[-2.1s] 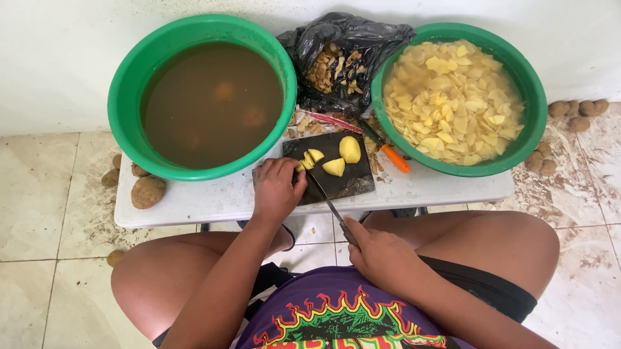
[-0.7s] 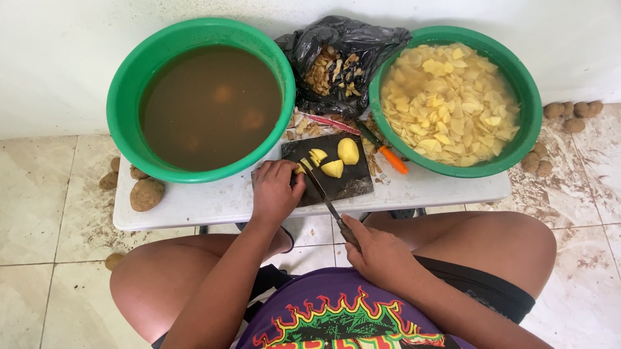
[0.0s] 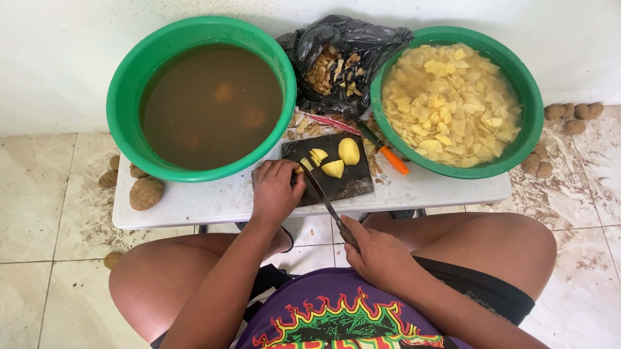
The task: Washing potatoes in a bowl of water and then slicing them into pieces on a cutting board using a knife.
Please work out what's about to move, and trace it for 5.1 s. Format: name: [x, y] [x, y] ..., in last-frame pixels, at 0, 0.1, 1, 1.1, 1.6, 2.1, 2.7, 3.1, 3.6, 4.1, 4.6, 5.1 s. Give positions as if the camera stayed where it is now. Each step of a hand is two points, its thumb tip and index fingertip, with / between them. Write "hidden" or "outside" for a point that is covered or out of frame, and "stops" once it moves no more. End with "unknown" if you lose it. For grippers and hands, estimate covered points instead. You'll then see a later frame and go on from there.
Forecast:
kitchen knife with dark handle: [330, 207] [330, 207] [330, 209] [334, 212] [341, 215] [332, 209] [327, 207] [326, 207] [336, 214] [334, 209] [330, 208] [325, 204]
right hand: [348, 248]/[344, 217] [347, 249]/[344, 218] [346, 248]/[343, 218] [353, 252]/[348, 221] [361, 255]/[356, 223] [352, 251]/[346, 218] [346, 248]/[341, 216] [342, 241]/[338, 218] [358, 255]/[353, 224] [355, 250]/[349, 218] [351, 249]/[345, 218] [343, 246]/[340, 214]

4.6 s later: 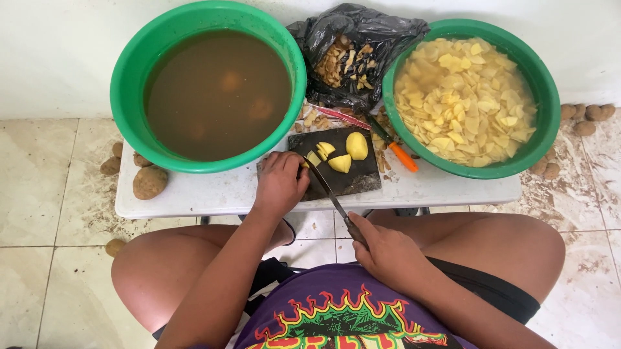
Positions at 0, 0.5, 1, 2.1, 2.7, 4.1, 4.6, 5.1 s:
kitchen knife with dark handle: [337, 204] [331, 200] [332, 202] [337, 205] [335, 206] [350, 212] stops
right hand: [356, 247]/[352, 215] [349, 243]/[346, 211] [347, 240]/[343, 209] [357, 247]/[351, 214] [354, 246]/[349, 215] [375, 256]/[370, 223] [369, 251]/[362, 220] [371, 249]/[364, 216]

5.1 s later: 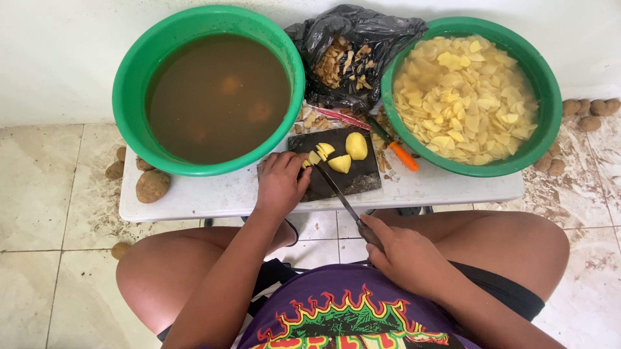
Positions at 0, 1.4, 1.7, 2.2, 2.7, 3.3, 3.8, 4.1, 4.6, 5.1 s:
kitchen knife with dark handle: [348, 207] [340, 202] [340, 201] [338, 205] [336, 205] [331, 203] [337, 208] [345, 213] [348, 212] [344, 209]
left hand: [308, 168]/[306, 155] [305, 171]/[303, 163] [305, 170]/[303, 163] [301, 169]/[303, 166] [301, 168]/[303, 166] [303, 169]/[308, 154] [303, 173]/[311, 158] [304, 172]/[311, 158] [306, 169]/[306, 158] [289, 174]/[292, 156]
right hand: [372, 249]/[365, 216] [359, 241]/[354, 211] [358, 240]/[354, 210] [360, 247]/[354, 214] [357, 246]/[352, 215] [348, 237]/[343, 212] [356, 246]/[350, 215] [371, 256]/[363, 223] [374, 256]/[366, 223] [366, 249]/[357, 215]

